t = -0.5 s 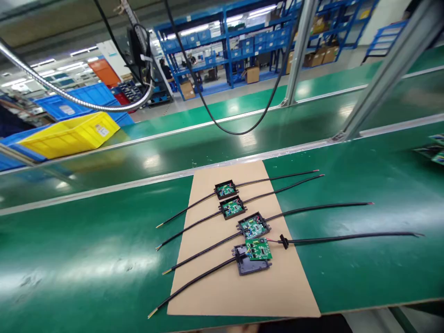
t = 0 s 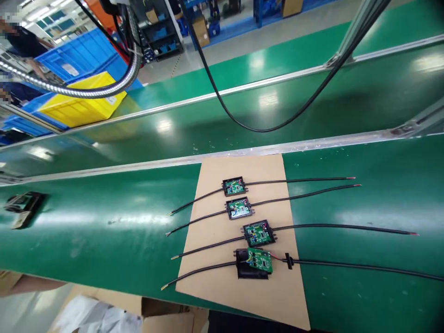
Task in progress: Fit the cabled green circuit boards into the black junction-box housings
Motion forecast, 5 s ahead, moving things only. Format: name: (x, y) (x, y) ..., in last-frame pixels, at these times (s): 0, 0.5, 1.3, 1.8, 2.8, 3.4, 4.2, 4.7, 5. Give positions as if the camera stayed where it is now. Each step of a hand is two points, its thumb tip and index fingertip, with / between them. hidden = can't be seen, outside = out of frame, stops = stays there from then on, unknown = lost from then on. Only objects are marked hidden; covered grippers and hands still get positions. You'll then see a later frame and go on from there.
green circuit board with black cables: (259, 260) (259, 260) (257, 268) (220, 280) (262, 273) (267, 265) (263, 263) (266, 268) (259, 269)
black junction-box housing: (252, 267) (252, 267) (252, 267) (252, 267) (252, 266) (252, 264) (253, 263) (262, 266) (258, 267)

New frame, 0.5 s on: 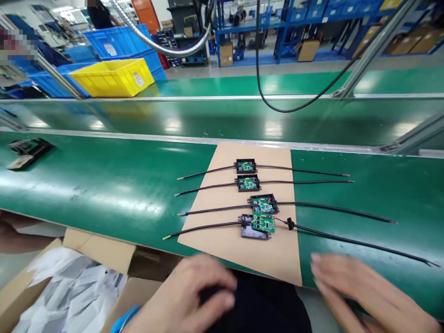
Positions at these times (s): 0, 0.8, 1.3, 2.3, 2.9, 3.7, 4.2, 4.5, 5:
green circuit board with black cables: (263, 223) (259, 223) (238, 205) (263, 227) (268, 223) (263, 226) (265, 229) (259, 231) (250, 228)
left hand: (228, 293)/(236, 284) (231, 222)/(236, 220) (244, 211)/(251, 213) (226, 228)/(231, 219) (236, 225)/(237, 230) (233, 232)/(247, 223) (248, 235)/(253, 231) (247, 234)/(251, 232) (242, 237)/(251, 221)
right hand: (323, 291)/(311, 279) (264, 232)/(258, 212) (278, 218)/(278, 189) (271, 235)/(260, 220) (275, 235)/(248, 224) (274, 243)/(250, 223) (273, 233)/(265, 225) (267, 234)/(259, 229) (260, 231)/(257, 233)

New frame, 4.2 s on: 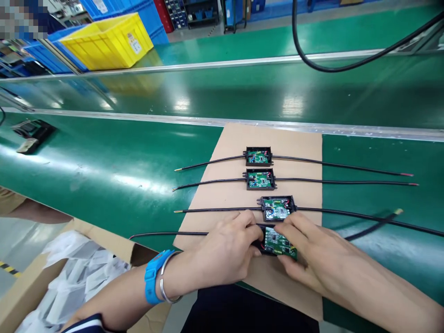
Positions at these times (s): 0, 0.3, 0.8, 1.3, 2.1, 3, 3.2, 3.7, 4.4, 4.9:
green circuit board with black cables: (279, 242) (270, 242) (259, 239) (263, 246) (272, 250) (270, 251) (268, 251) (274, 251) stops
black junction-box housing: (272, 241) (266, 241) (259, 239) (263, 247) (272, 251) (272, 252) (271, 252) (278, 251) stops
left hand: (256, 249)/(263, 243) (255, 248)/(260, 245) (248, 251)/(261, 233) (262, 256)/(268, 235) (266, 251)/(275, 235) (257, 252)/(273, 247) (256, 249)/(271, 248) (266, 246)/(266, 246) (268, 242)/(273, 244) (266, 241)/(271, 243)
right hand: (289, 249)/(279, 238) (281, 248)/(271, 240) (271, 244)/(268, 248) (280, 247)/(271, 250) (301, 258)/(294, 246) (302, 276)/(289, 274) (299, 280)/(286, 278) (307, 266)/(285, 253) (294, 265)/(285, 257) (297, 261)/(285, 252)

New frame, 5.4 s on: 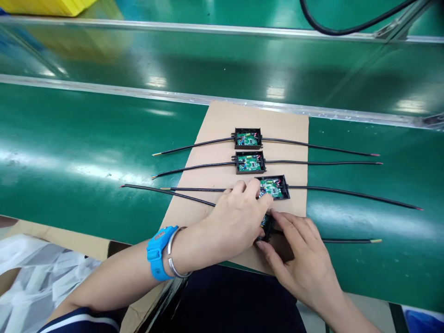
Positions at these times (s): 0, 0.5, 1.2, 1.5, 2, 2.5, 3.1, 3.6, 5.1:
left hand: (261, 224)/(263, 207) (260, 219)/(270, 217) (254, 233)/(261, 221) (256, 232)/(263, 221) (260, 230)/(263, 221) (253, 230)/(261, 220) (258, 229)/(260, 221) (267, 224)/(270, 220) (256, 247)/(270, 231)
right hand: (264, 242)/(271, 212) (268, 243)/(273, 213) (270, 230)/(266, 214) (272, 232)/(270, 211) (276, 235)/(272, 215) (277, 233)/(271, 213) (275, 227)/(269, 210) (283, 232)/(277, 212) (280, 242)/(282, 231)

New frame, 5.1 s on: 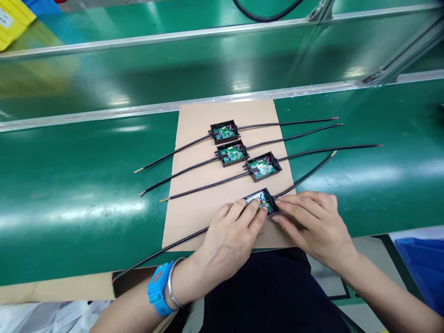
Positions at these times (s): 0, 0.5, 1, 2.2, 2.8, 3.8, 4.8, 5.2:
green circuit board with black cables: (259, 203) (259, 204) (258, 204) (260, 201) (259, 202) (252, 205) (250, 202) (248, 202)
black junction-box housing: (261, 204) (259, 204) (259, 205) (260, 202) (259, 202) (253, 206) (250, 205) (248, 203)
left hand: (259, 228)/(268, 209) (255, 227)/(262, 216) (253, 225)/(263, 213) (260, 220)/(268, 194) (258, 230)/(264, 208) (235, 213)/(239, 204) (247, 226)/(248, 199) (246, 218)/(246, 202)
right hand: (279, 216)/(277, 205) (278, 206)/(283, 215) (279, 211)/(277, 205) (283, 198)/(271, 192) (282, 205)/(275, 199) (261, 220)/(252, 202) (259, 212)/(254, 207) (254, 214)/(256, 208)

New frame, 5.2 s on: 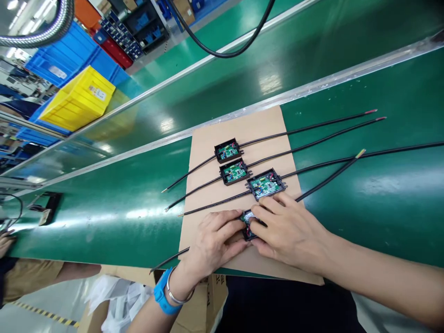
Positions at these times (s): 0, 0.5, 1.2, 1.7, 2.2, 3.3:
green circuit board with black cables: (252, 222) (250, 219) (251, 217) (250, 216) (271, 228) (274, 208)
black junction-box housing: (252, 224) (250, 221) (252, 218) (250, 218) (271, 228) (274, 208)
left hand: (246, 241)/(245, 224) (243, 234)/(243, 216) (239, 238)/(238, 210) (233, 225)/(236, 222) (237, 238)/(240, 235) (180, 225)/(157, 218)
right hand: (253, 237)/(257, 230) (249, 231)/(249, 215) (259, 231)/(253, 219) (241, 244)/(240, 226) (305, 225)/(301, 224) (301, 201)/(288, 186)

